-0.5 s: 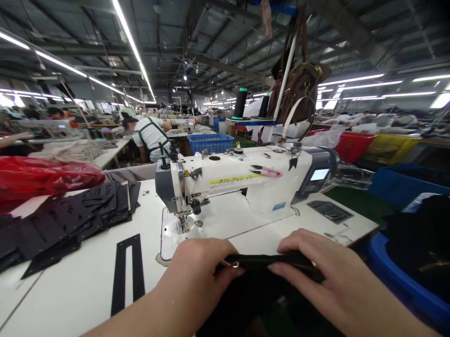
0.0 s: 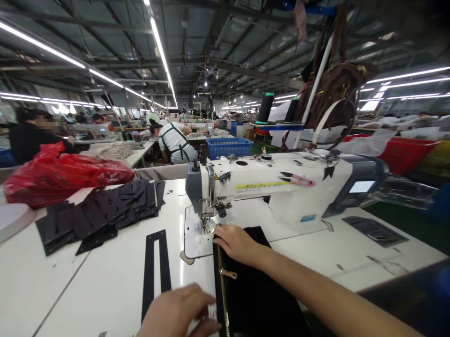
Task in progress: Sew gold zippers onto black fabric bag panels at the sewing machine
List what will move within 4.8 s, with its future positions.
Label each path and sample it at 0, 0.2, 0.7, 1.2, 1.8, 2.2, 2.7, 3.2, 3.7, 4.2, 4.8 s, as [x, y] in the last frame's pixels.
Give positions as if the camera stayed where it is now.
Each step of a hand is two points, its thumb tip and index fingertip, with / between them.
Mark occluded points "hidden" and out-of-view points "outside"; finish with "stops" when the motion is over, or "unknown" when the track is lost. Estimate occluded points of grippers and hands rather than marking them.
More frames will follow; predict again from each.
black fabric panel with gold zipper: [252, 286] [246, 284] [249, 278] [249, 271] [247, 264] [246, 260] [247, 268] [247, 277] [248, 267] [247, 257] [251, 258]
black slotted zipper frame strip: [157, 270] [157, 270] [157, 270] [157, 270] [157, 270] [157, 270] [158, 284] [160, 291] [214, 274] [211, 264] [210, 263]
right hand: [216, 237]/[217, 240] [209, 237]/[209, 239] [243, 229]/[249, 229] [251, 227]/[257, 234] [230, 264]/[233, 259] [229, 266]/[226, 262] [223, 252]/[211, 235] [223, 257]/[213, 242] [219, 271]/[206, 247] [219, 268]/[207, 241] [217, 271]/[210, 239]

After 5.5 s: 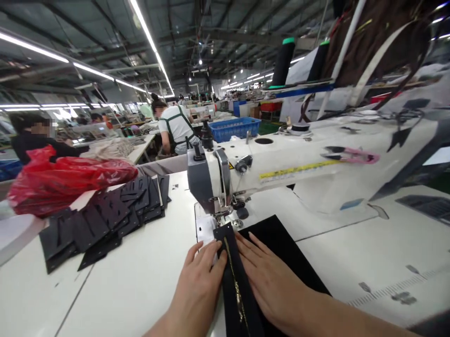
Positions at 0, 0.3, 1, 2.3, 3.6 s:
black fabric panel with gold zipper: [276, 262] [272, 248] [267, 242] [271, 257] [268, 240]
black slotted zipper frame strip: [236, 279] [233, 262] [234, 262] [234, 260] [232, 246]
left hand: [216, 265]/[230, 254] [218, 249]/[227, 239] [219, 247]/[226, 237] [216, 248]/[227, 240] [222, 244]/[229, 239]
right hand: [248, 276]/[221, 250] [243, 257]/[219, 237] [243, 253]/[222, 232] [249, 318]/[234, 291] [247, 281]/[233, 274]

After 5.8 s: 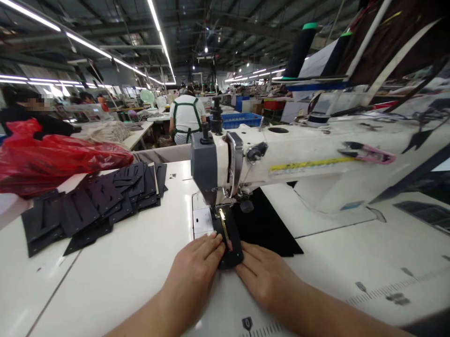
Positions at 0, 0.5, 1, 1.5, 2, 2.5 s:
black fabric panel with gold zipper: [262, 227] [261, 224] [258, 215] [259, 211] [257, 209] [258, 204]
black slotted zipper frame strip: [224, 227] [224, 221] [224, 217] [226, 215] [223, 215] [220, 216]
left hand: [221, 255]/[230, 246] [225, 247]/[228, 245] [218, 232]/[229, 227] [216, 232]/[224, 231] [216, 228]/[223, 228] [217, 226]/[222, 222]
right hand: [239, 269]/[228, 263] [237, 260]/[228, 260] [228, 242]/[223, 242] [233, 237]/[224, 239] [234, 233]/[222, 233] [234, 218]/[222, 217]

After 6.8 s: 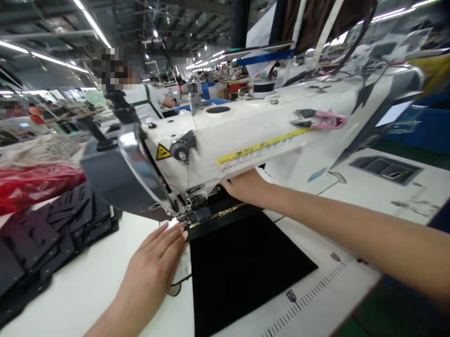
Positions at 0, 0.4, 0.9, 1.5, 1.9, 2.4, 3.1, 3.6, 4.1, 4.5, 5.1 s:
black fabric panel with gold zipper: [238, 253] [236, 257] [236, 254] [235, 253] [234, 255] [233, 249] [233, 243] [233, 246] [234, 245] [234, 248] [229, 256]
black slotted zipper frame strip: [221, 213] [226, 204] [221, 212] [223, 204] [220, 205] [224, 200] [222, 199] [222, 199] [222, 200] [222, 201] [224, 220]
left hand: [184, 251]/[191, 237] [173, 235]/[181, 237] [182, 247]/[190, 245] [185, 245]/[190, 240] [184, 244]/[190, 239] [183, 240]/[189, 236] [182, 236]/[187, 237] [183, 234]/[186, 237] [180, 235]/[185, 237] [182, 234]/[185, 238] [180, 243]/[185, 241]
right hand: [220, 185]/[220, 182] [198, 245]/[194, 235] [197, 246]/[197, 247] [201, 232]/[191, 231] [201, 231]/[193, 235] [201, 228]/[194, 230] [199, 227]/[189, 230] [199, 226]/[193, 232] [197, 225]/[196, 232] [198, 226]/[194, 232] [213, 246]/[209, 226]

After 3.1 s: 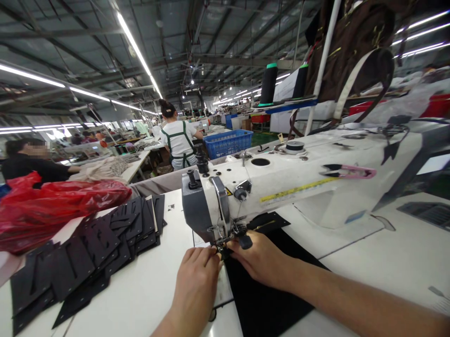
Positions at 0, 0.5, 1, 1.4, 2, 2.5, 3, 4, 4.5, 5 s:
black fabric panel with gold zipper: [269, 276] [269, 279] [270, 278] [269, 281] [266, 289] [257, 322] [260, 327] [272, 307] [277, 313] [285, 319]
black slotted zipper frame strip: [256, 228] [256, 228] [256, 229] [256, 230] [259, 250] [248, 304] [243, 275] [238, 305] [239, 319] [241, 317]
left hand: [219, 259]/[223, 261] [219, 257]/[222, 260] [217, 257]/[221, 260] [218, 257]/[221, 261] [217, 265]/[221, 264] [217, 297]/[225, 280] [232, 285]/[237, 271] [228, 309]/[245, 303] [224, 285]/[229, 290] [224, 287]/[229, 288]
right hand: [235, 253]/[225, 254] [235, 251]/[228, 257] [233, 250]/[230, 258] [233, 252]/[229, 257] [249, 274]/[244, 253] outside [271, 292]/[251, 284] unknown

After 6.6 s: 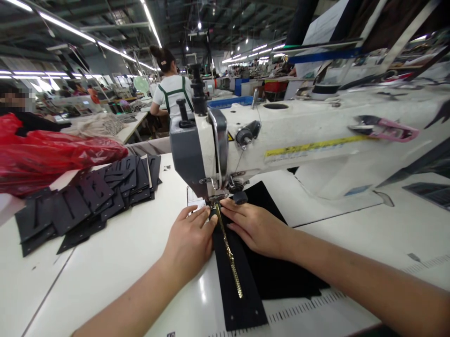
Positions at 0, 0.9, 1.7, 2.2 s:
black fabric panel with gold zipper: [266, 253] [265, 245] [266, 240] [270, 240]
black slotted zipper frame strip: [230, 255] [226, 250] [225, 246] [224, 243]
left hand: [210, 228]/[219, 219] [210, 244]/[226, 231] [213, 245]/[226, 237] [216, 259]/[225, 247]
right hand: [230, 223]/[220, 211] [256, 320]/[231, 292] [247, 290]/[232, 293] unknown

